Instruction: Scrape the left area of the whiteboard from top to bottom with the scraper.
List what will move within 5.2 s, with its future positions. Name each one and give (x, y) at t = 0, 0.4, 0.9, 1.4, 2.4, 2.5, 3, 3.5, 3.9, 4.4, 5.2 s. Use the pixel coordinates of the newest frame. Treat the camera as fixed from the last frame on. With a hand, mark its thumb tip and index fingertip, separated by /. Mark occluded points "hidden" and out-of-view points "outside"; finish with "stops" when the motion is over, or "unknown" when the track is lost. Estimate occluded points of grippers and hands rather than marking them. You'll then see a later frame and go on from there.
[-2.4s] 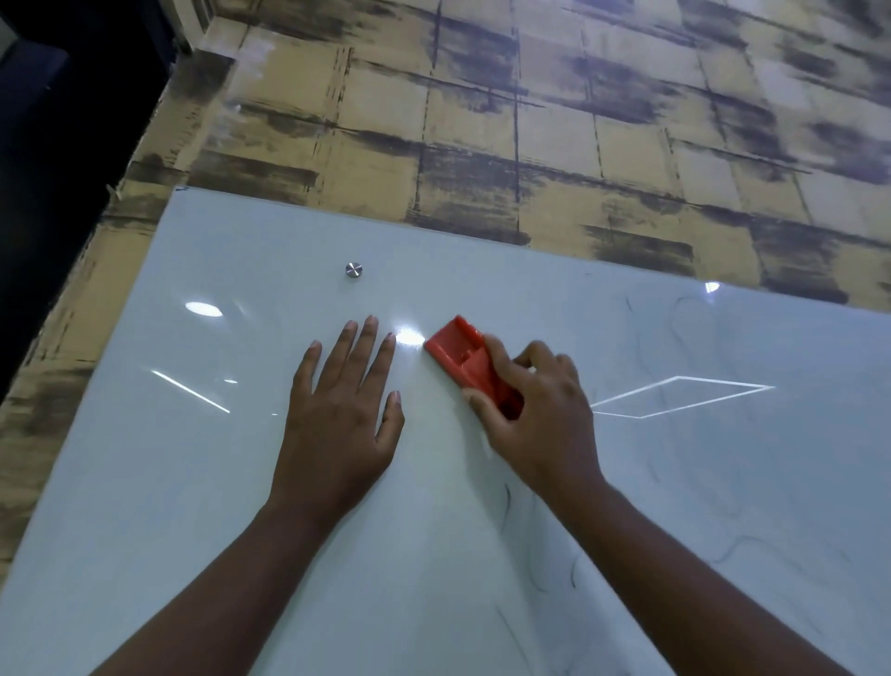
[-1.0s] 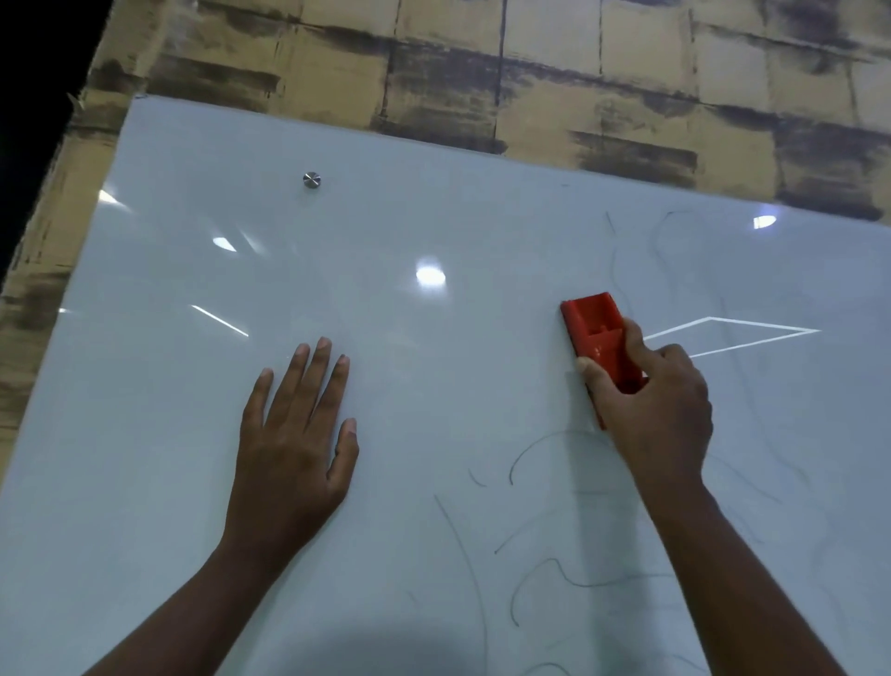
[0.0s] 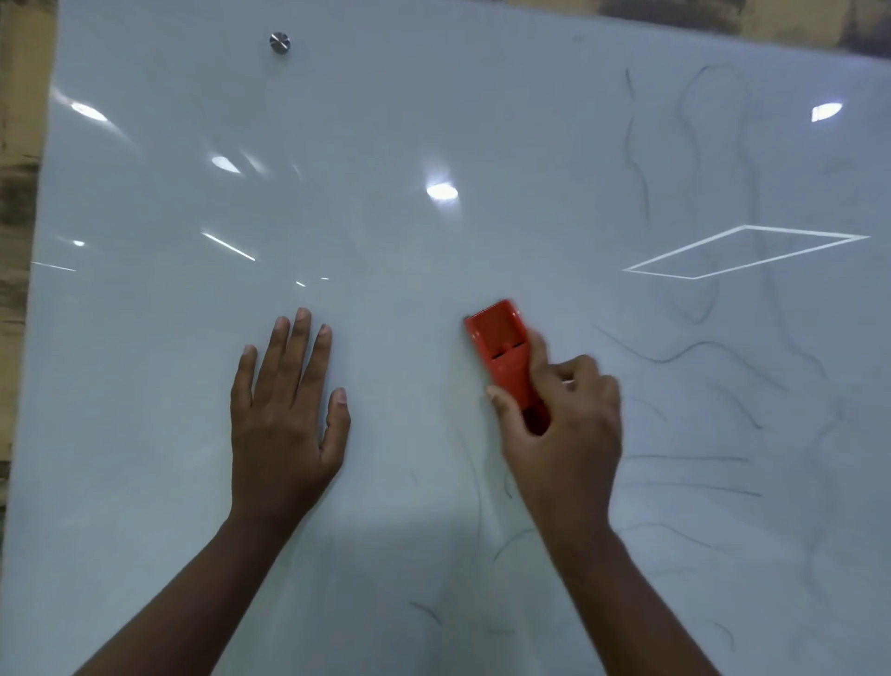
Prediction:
red plastic scraper: (510, 362) (420, 484) (527, 444) (423, 582) (439, 643) (524, 612) outside outside outside outside outside
left hand: (328, 390)/(311, 329) (327, 394)/(310, 331) (322, 437)/(305, 378) (321, 466)/(302, 405) (316, 542)/(296, 483) (316, 562)/(298, 503) (314, 576)/(295, 517) (320, 654)/(299, 592) outside/(301, 622) outside outside
right hand: (489, 397)/(527, 341) (428, 510)/(444, 437) (507, 468)/(556, 417) (429, 613)/(446, 534) (443, 671)/(474, 602) (506, 640)/(554, 591) outside outside outside outside outside

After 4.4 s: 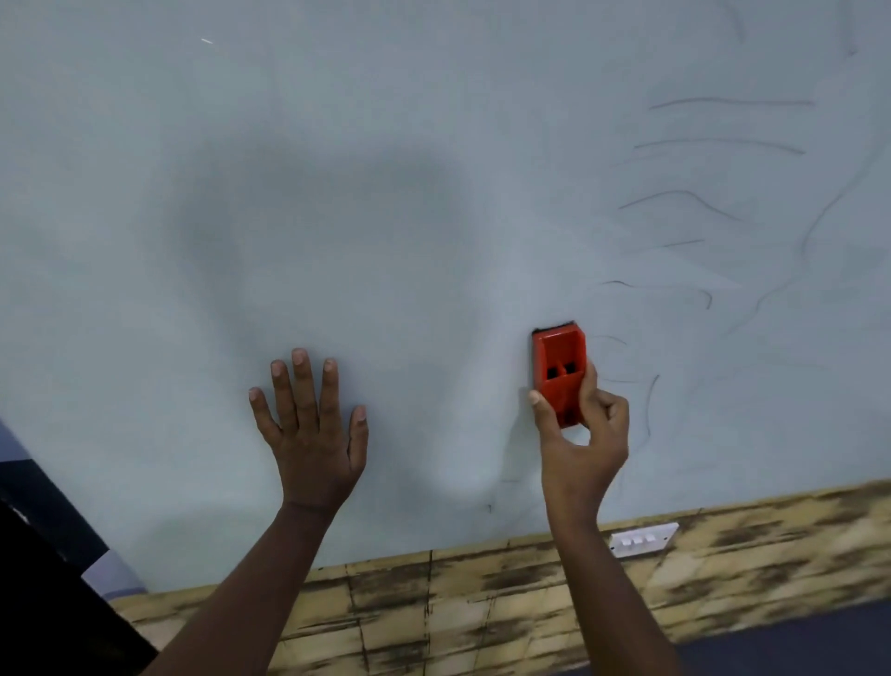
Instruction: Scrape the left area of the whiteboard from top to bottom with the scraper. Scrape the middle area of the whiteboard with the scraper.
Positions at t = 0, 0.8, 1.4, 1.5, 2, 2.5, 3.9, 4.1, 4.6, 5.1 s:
red plastic scraper: (561, 374) (547, 452) (460, 549) (483, 532) (440, 539) (340, 539) (605, 490) (554, 480) (651, 472) (567, 438)
left hand: (354, 403)/(317, 358) (368, 462)/(337, 417) (339, 494)/(328, 448) (320, 494)/(311, 450) (286, 493)/(273, 451) (266, 507)/(253, 472) (485, 407)/(485, 361) (485, 407)/(482, 363) stops
right hand: (533, 401)/(586, 367) (530, 454)/(537, 465) (460, 541)/(455, 551) (482, 528)/(475, 537) (425, 539)/(425, 551) (322, 545)/(336, 555) (599, 487)/(599, 496) (534, 487)/(562, 484) (649, 461)/(643, 473) (548, 452)/(585, 434)

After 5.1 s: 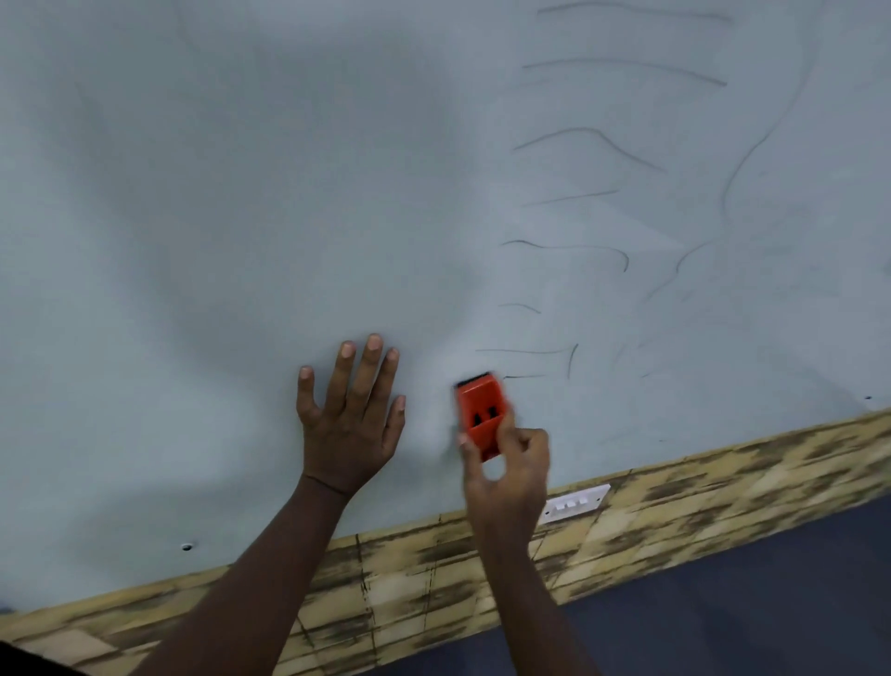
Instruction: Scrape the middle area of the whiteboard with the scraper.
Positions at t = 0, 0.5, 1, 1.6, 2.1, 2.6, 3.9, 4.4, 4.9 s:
red plastic scraper: (483, 415) (554, 380) (549, 332) (486, 360) (659, 264) (470, 305) outside (483, 178) outside
left hand: (393, 390)/(379, 346) (369, 328)/(361, 275) (363, 290)/(341, 224) (366, 293)/(344, 225) (365, 293)/(346, 228) (365, 284)/(338, 220) (299, 78)/outside (279, 17)/outside outside
right hand: (461, 432)/(503, 410) (521, 408)/(552, 392) (536, 362)/(582, 310) (487, 394)/(508, 329) (645, 264)/(682, 252) (470, 337)/(493, 262) outside (483, 227)/(493, 111) outside

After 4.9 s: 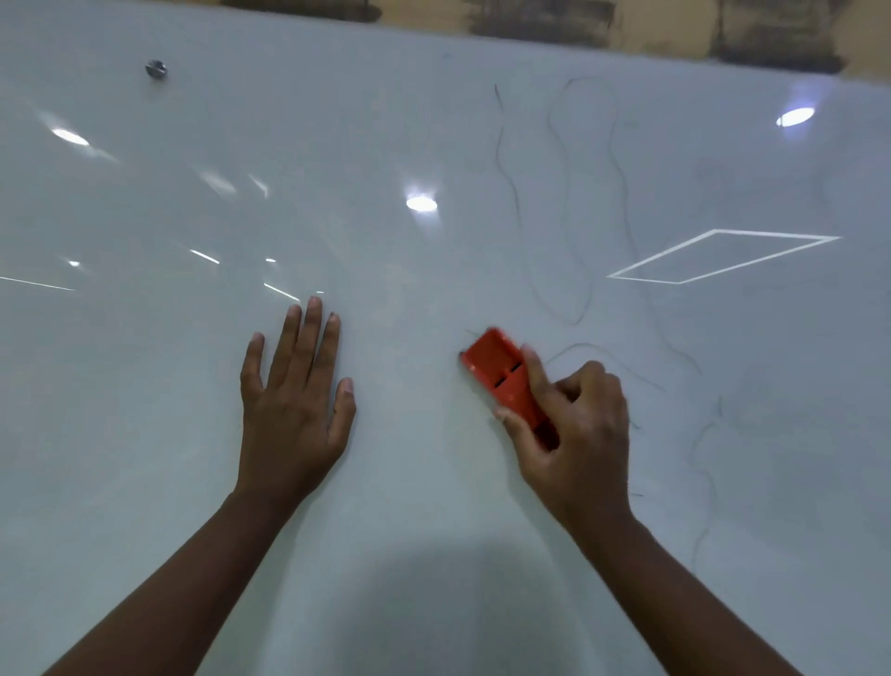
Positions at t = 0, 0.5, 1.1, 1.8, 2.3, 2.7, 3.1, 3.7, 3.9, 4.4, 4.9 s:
red plastic scraper: (512, 385) (468, 384) (457, 376) (534, 151) (472, 184) (504, 80) (473, 80) (545, 150) (510, 207) (669, 213) (581, 297)
left hand: (335, 380)/(320, 315) (336, 378)/(321, 314) (340, 284)/(330, 225) (359, 247)/(353, 182) (394, 192)/(382, 136) (393, 191)/(382, 131) (392, 191)/(381, 132) (421, 212)/(404, 154) (425, 226)/(409, 166) (431, 260)/(415, 200) (435, 294)/(416, 234)
right hand: (497, 422)/(523, 361) (475, 405)/(482, 343) (466, 399)/(459, 339) (527, 180)/(557, 126) (492, 224)/(496, 166) (496, 113)/(529, 58) (471, 117)/(497, 52) (535, 184)/(571, 126) (509, 242)/(523, 184) (632, 249)/(674, 202) (591, 327)/(605, 275)

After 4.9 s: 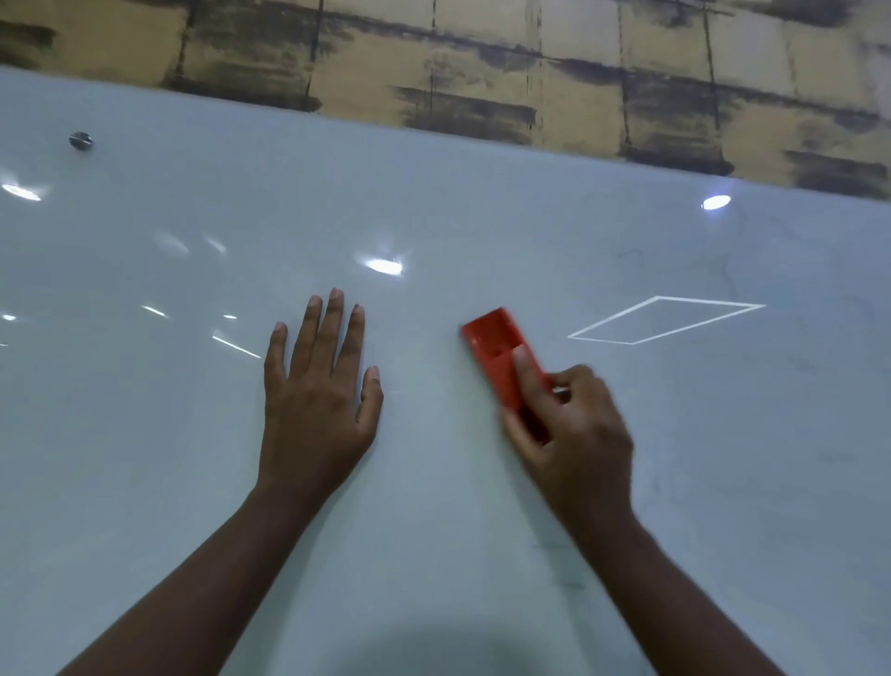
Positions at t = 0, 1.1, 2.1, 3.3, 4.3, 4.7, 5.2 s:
red plastic scraper: (510, 371) (628, 438) (669, 553) (614, 668) outside outside outside
left hand: (360, 367)/(342, 306) (387, 448)/(360, 383) (399, 553)/(372, 485) outside outside outside outside
right hand: (520, 402)/(531, 349) (616, 465)/(670, 419) (643, 588)/(706, 543) outside/(654, 654) outside outside outside

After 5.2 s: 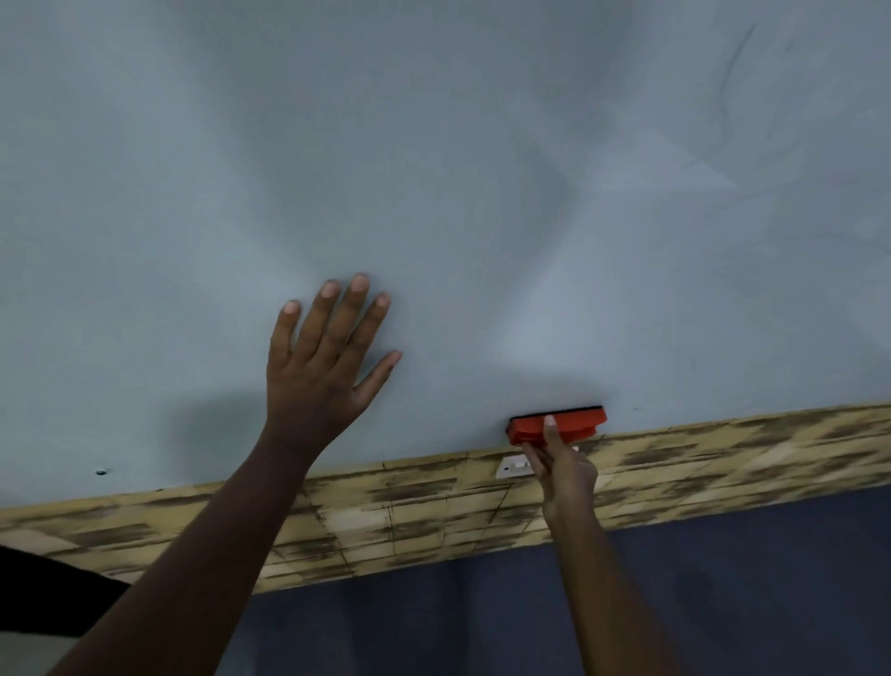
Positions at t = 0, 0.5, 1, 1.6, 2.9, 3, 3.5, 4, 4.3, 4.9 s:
red plastic scraper: (557, 425) (366, 466) (451, 451) (191, 488) (624, 430) (657, 424) (600, 413) (766, 357) (704, 331) (693, 311)
left hand: (384, 342)/(365, 288) (266, 424)/(214, 375) (170, 454)/(107, 410) (2, 499)/outside (538, 339)/(527, 294) (558, 316)/(545, 271) (569, 269)/(560, 211) (575, 277)/(568, 219) stops
right hand: (543, 425)/(540, 434) (355, 464)/(361, 466) (441, 450)/(438, 458) (143, 495)/(164, 502) (634, 420)/(617, 431) (665, 414)/(648, 425) (593, 408)/(598, 414) (769, 356)/(766, 365) (684, 356)/(725, 327) (698, 326)/(736, 288)

